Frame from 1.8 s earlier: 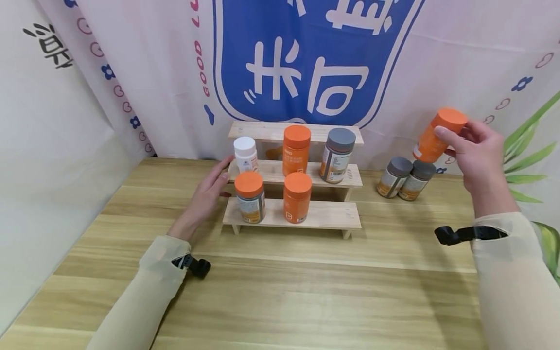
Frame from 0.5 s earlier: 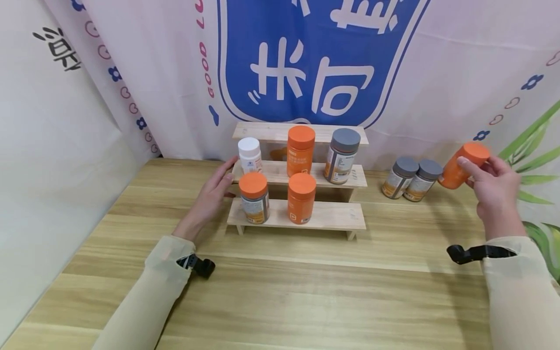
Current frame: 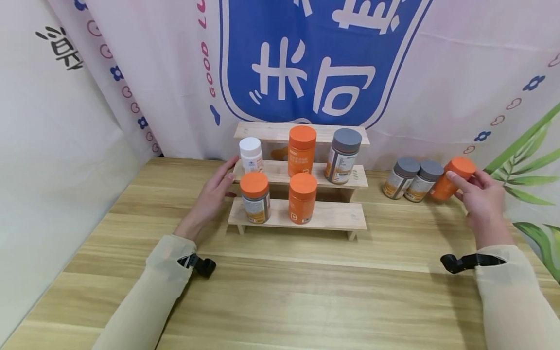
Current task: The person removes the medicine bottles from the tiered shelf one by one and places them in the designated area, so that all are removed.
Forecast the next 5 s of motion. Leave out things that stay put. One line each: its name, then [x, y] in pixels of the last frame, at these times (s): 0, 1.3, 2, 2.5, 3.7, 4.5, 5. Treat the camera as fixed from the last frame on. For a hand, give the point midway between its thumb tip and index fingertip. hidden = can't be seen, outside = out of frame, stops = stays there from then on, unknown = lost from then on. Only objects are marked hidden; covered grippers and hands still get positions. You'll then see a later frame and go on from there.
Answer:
gray-capped medicine bottle: [343, 157] [343, 157] [343, 157] [343, 157] [343, 157] [344, 158] [361, 158]
right hand: [446, 166] [443, 175] [446, 150] [398, 144] [339, 149] [337, 149] [352, 147]

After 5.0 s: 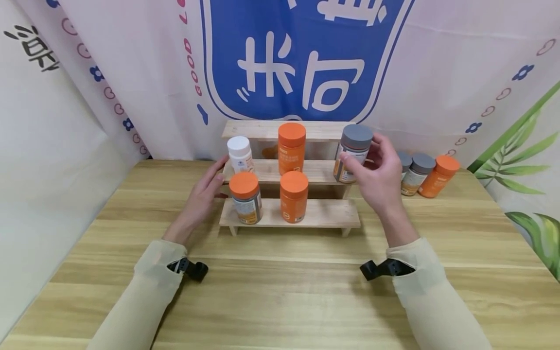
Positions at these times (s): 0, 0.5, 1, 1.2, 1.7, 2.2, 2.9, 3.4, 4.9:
gray-capped medicine bottle: [353, 154] [369, 154] [378, 156] [382, 158] [395, 169] [396, 178] [405, 177] [403, 190] [401, 192]
right hand: [343, 143] [361, 144] [369, 146] [373, 148] [387, 160] [390, 171] [398, 169] [397, 180] [408, 163]

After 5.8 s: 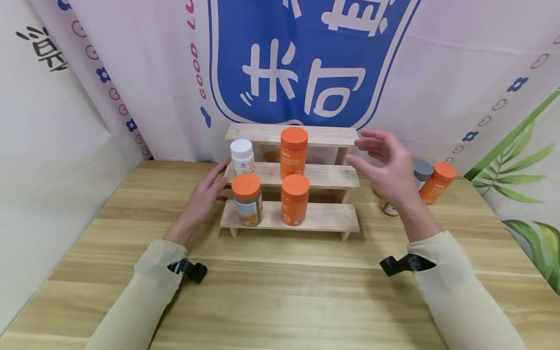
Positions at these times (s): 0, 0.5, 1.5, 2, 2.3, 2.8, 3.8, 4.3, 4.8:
orange medicine bottle: [294, 153] [294, 153] [293, 153] [293, 153] [294, 153] [307, 149] [345, 148] [367, 152] [392, 152]
right hand: [347, 145] [317, 141] [287, 141] [284, 143] [286, 141] [298, 134] [337, 133] [359, 139] [386, 140]

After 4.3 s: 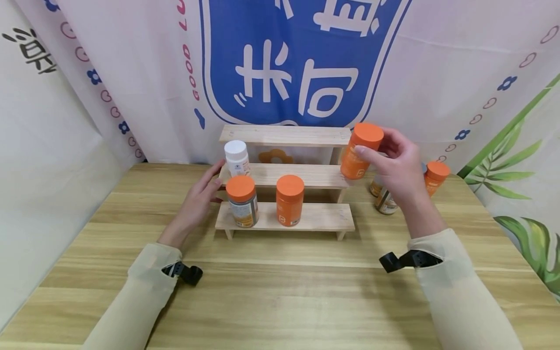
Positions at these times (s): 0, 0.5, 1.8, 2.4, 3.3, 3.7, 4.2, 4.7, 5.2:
orange medicine bottle: [361, 152] [385, 152] [444, 170] [429, 184] [418, 195] [414, 196] stops
right hand: [353, 138] [379, 140] [442, 157] [427, 173] [412, 185] [411, 185] [412, 185] [426, 174] [411, 168]

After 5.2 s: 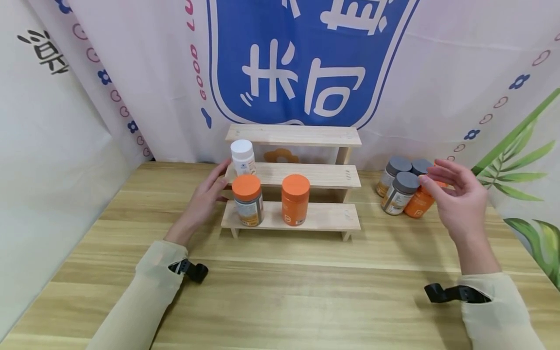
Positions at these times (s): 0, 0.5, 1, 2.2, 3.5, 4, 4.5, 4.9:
small white medicine bottle: [243, 158] [243, 158] [243, 158] [243, 158] [243, 158] [243, 158] [245, 158] [257, 152]
right hand: [419, 168] [387, 169] [352, 157] [276, 142] [237, 151] [234, 154] [234, 153] [246, 145]

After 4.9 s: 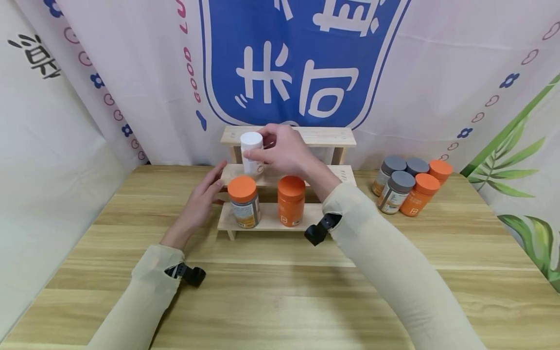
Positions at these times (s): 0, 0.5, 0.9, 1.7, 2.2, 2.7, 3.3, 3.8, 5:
small white medicine bottle: [252, 154] [281, 140] [300, 141] [347, 147] [383, 155] [414, 166] [455, 166] [465, 173] [440, 202]
right hand: [241, 147] [271, 133] [291, 133] [337, 140] [373, 146] [405, 157] [449, 156] [459, 162] [431, 196]

